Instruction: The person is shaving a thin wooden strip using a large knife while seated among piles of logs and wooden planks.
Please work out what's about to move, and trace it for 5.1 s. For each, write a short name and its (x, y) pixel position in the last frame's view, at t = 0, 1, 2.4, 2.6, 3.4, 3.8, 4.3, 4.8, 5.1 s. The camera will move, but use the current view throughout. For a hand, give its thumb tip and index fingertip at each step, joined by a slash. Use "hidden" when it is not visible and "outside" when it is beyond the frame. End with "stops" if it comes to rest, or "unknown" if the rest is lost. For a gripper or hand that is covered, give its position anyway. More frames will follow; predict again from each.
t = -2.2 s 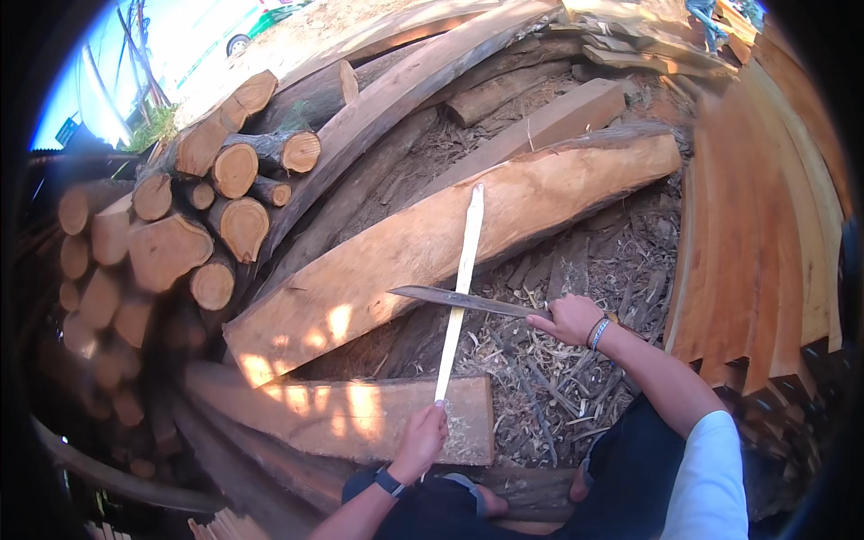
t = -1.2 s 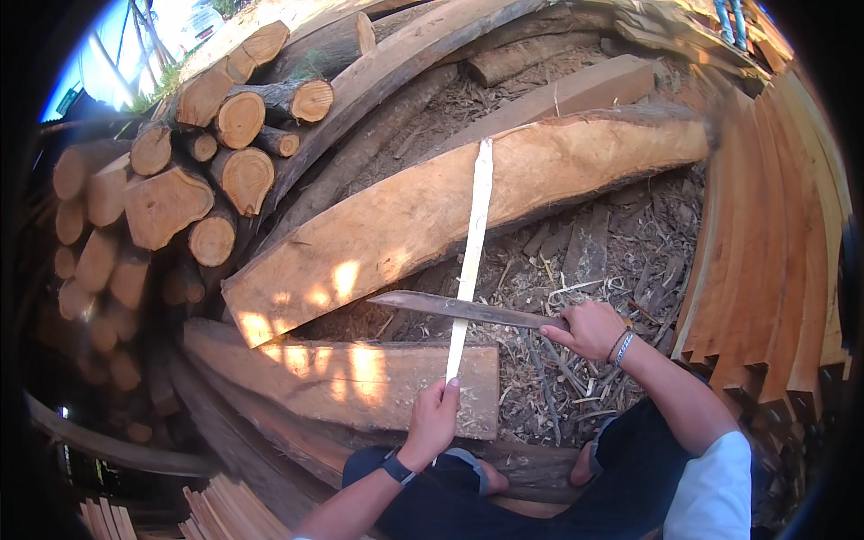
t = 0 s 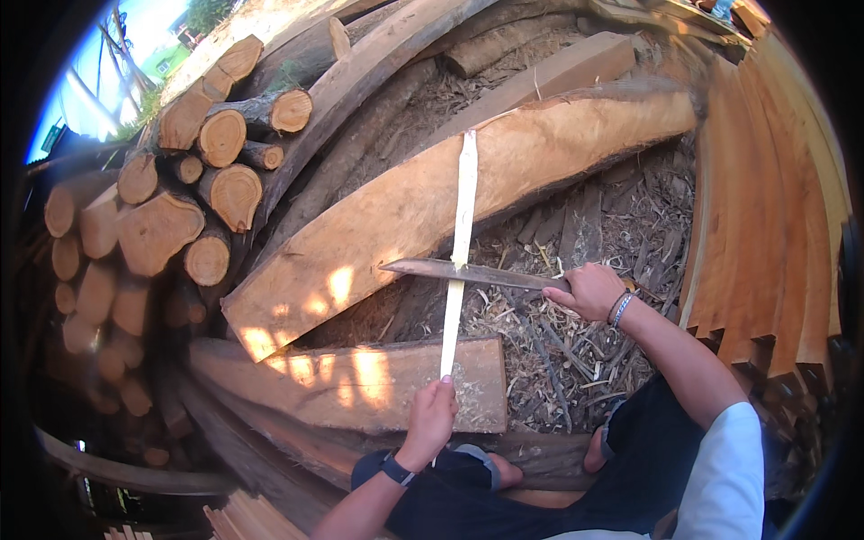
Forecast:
large machete knife: (489, 275) (499, 272) (496, 276) (488, 295) (490, 270) (492, 261) (480, 308) stops
right hand: (545, 292)/(577, 293) (556, 289)/(588, 291) (555, 301)/(586, 305) (547, 309)/(580, 309) (543, 298)/(575, 306) (543, 291)/(574, 308) (540, 326)/(572, 325) stops

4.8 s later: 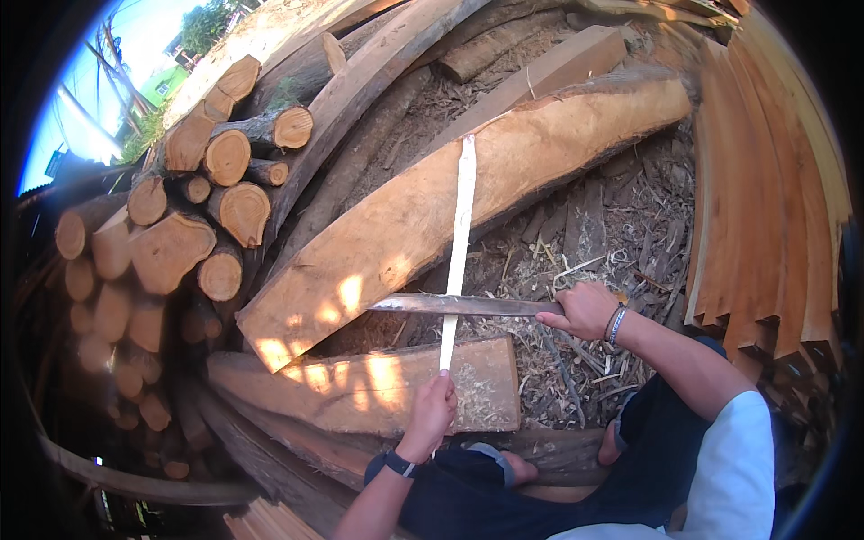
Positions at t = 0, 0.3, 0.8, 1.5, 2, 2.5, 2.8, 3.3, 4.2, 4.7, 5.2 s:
large machete knife: (481, 306) (481, 310) (476, 319) (485, 299) (495, 258) (491, 266) (493, 261) (488, 280) (489, 283) (487, 280) (492, 254)
right hand: (539, 319)/(573, 315) (541, 321)/(573, 314) (540, 333)/(573, 325) (545, 306)/(579, 305) (545, 288)/(577, 295) (545, 287)/(577, 292) (546, 284)/(578, 292) (546, 292)/(579, 297) (550, 295)/(585, 300) (547, 301)/(581, 307) (544, 288)/(577, 300)

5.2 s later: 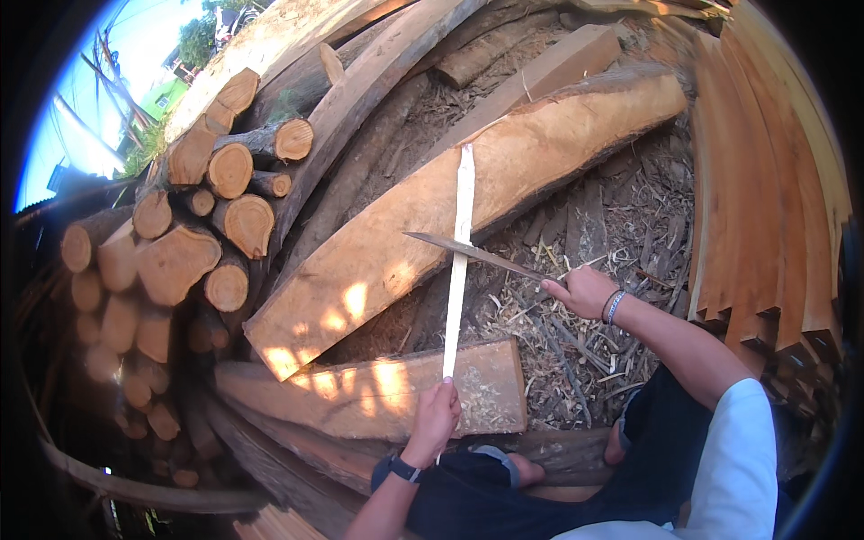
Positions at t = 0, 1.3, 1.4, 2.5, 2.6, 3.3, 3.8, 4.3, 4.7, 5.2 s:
thin pale wooden strip: (459, 269) (458, 283) stops
large machete knife: (493, 259) (495, 273) (495, 264) (482, 306) (481, 316) (487, 317) (487, 266) (482, 302) (482, 307) (476, 301)
right hand: (544, 291)/(578, 302) (554, 287)/(585, 293) (555, 283)/(586, 290) (545, 324)/(576, 318) (547, 330)/(579, 322) (550, 319)/(583, 312) (543, 291)/(576, 294) (543, 312)/(577, 307) (542, 312)/(577, 308) (540, 328)/(577, 324)

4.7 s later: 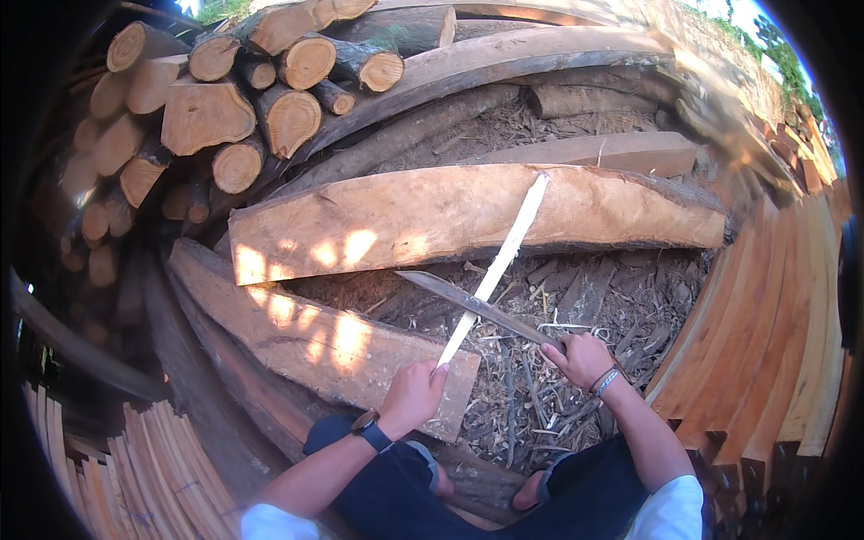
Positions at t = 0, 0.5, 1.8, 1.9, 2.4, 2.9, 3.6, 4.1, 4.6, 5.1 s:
thin pale wooden strip: (489, 281) (491, 280) (473, 267) (476, 265) (481, 255) (480, 252) (482, 287) (499, 322) (503, 332) (503, 317)
large machete knife: (491, 313) (490, 305) (474, 331) (472, 333) (469, 345) (473, 332) (483, 332) (500, 321) (584, 276) (514, 339)
left hand: (447, 364)/(435, 380) (448, 360)/(436, 378) (431, 358)/(442, 368) (435, 357)/(444, 367) (438, 357)/(449, 362) (432, 359)/(443, 363) (445, 411)/(453, 420) (478, 418)/(491, 430) (481, 425)/(498, 443) (480, 415)/(487, 439)
right hand: (544, 343)/(569, 356) (539, 356)/(564, 369) (527, 369)/(556, 376) (523, 377)/(552, 382) (523, 378)/(553, 384) (529, 364)/(556, 376) (538, 359)/(565, 370) (542, 352)/(567, 364) (612, 324)/(637, 333) (566, 371)/(594, 368)

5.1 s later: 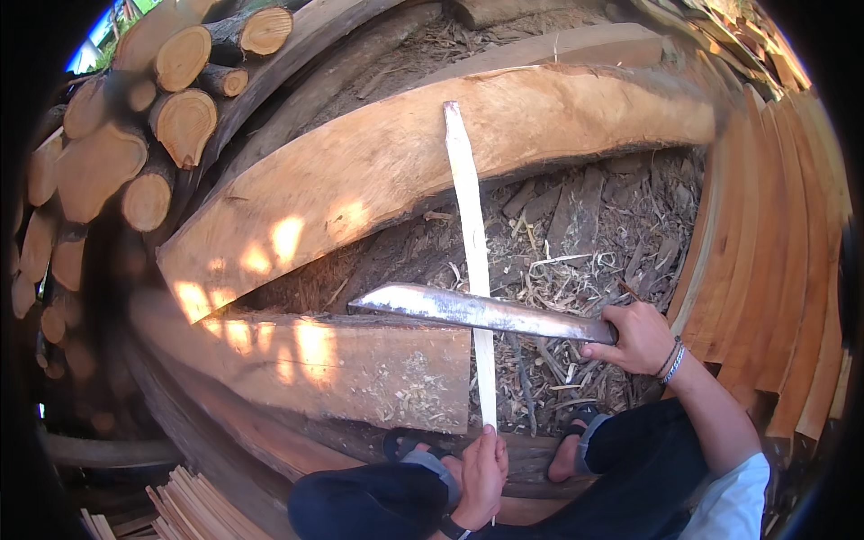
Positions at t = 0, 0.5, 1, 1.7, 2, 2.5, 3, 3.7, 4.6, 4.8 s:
thin pale wooden strip: (481, 289) (469, 283) (469, 284) (465, 289) (454, 293) (460, 309) (458, 311) (454, 320) (462, 322) (455, 322)
large machete knife: (502, 316) (484, 330) (488, 323) (491, 356) (486, 355) (490, 298) (483, 352) (462, 352) (464, 281) (457, 335)
left hand: (483, 427)/(498, 454) (473, 418)/(487, 446) (467, 416)/(481, 448) (467, 415)/(482, 445) (467, 420)/(481, 449) (467, 419)/(483, 448) (469, 415)/(483, 445) (462, 425)/(474, 456) stops
right hand: (582, 349)/(616, 333) (554, 349)/(589, 339) (556, 340)/(594, 334) (558, 362)/(596, 346) (555, 355)/(594, 341) (555, 335)/(590, 331) (550, 361)/(587, 347) (528, 356)/(568, 339) (527, 322)/(563, 322) (529, 343)/(566, 331)

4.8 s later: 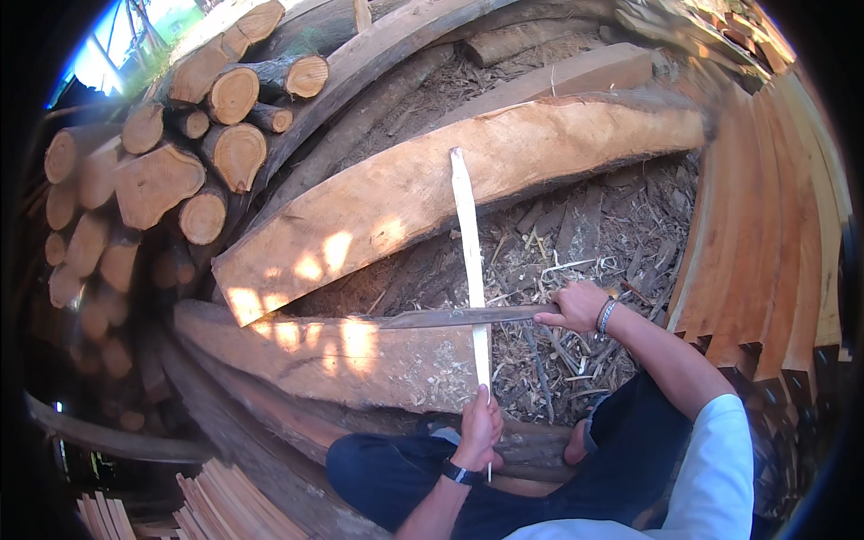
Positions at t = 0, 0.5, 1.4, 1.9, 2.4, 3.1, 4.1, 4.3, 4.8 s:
large machete knife: (479, 315) (480, 286) (483, 292) (491, 320) (496, 346) (495, 343) (497, 321) (493, 307) (506, 286)
right hand: (535, 316)/(568, 312) (528, 304)/(562, 305) (533, 309)/(565, 307) (546, 331)/(575, 322) (553, 343)/(582, 327) (554, 343)/(586, 328) (553, 323)/(585, 315) (553, 320)/(584, 313) (557, 306)/(587, 303)

